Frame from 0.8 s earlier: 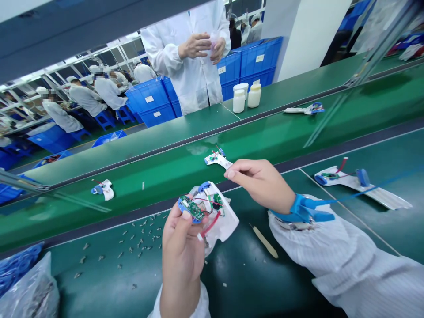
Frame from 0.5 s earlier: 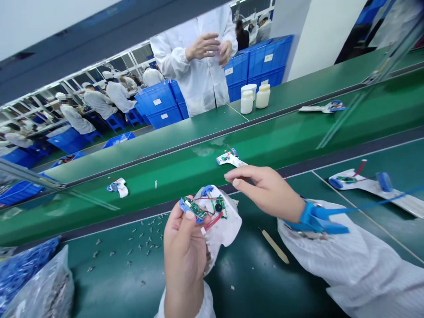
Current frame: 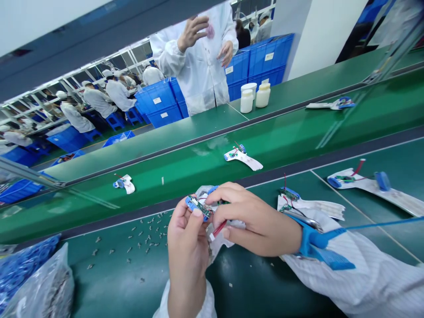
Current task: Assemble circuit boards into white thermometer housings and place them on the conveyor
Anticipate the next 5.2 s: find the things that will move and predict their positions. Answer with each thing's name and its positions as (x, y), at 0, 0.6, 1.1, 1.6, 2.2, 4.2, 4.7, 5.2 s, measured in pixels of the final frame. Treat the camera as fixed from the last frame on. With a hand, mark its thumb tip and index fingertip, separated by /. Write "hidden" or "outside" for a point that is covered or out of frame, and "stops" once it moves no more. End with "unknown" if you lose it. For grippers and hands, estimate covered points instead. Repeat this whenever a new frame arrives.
white thermometer housing with wired circuit board: (211, 221) (253, 220) (252, 228) (257, 231) (259, 235) (307, 110) stops
white thermometer housing with loose red lead: (242, 157) (242, 157) (242, 157) (242, 157) (242, 157) (309, 126) (323, 114) (243, 171)
left hand: (205, 204)/(201, 196) (221, 207)/(212, 195) (236, 221)/(225, 200) (243, 226)/(234, 202) (252, 235)/(230, 207) unknown
right hand: (220, 226)/(218, 233) (230, 198)/(234, 211) (245, 210)/(255, 230) (250, 213)/(267, 231) (257, 222)/(286, 239) (304, 116)/(309, 113) (322, 117)/(324, 118) (253, 175)/(272, 174)

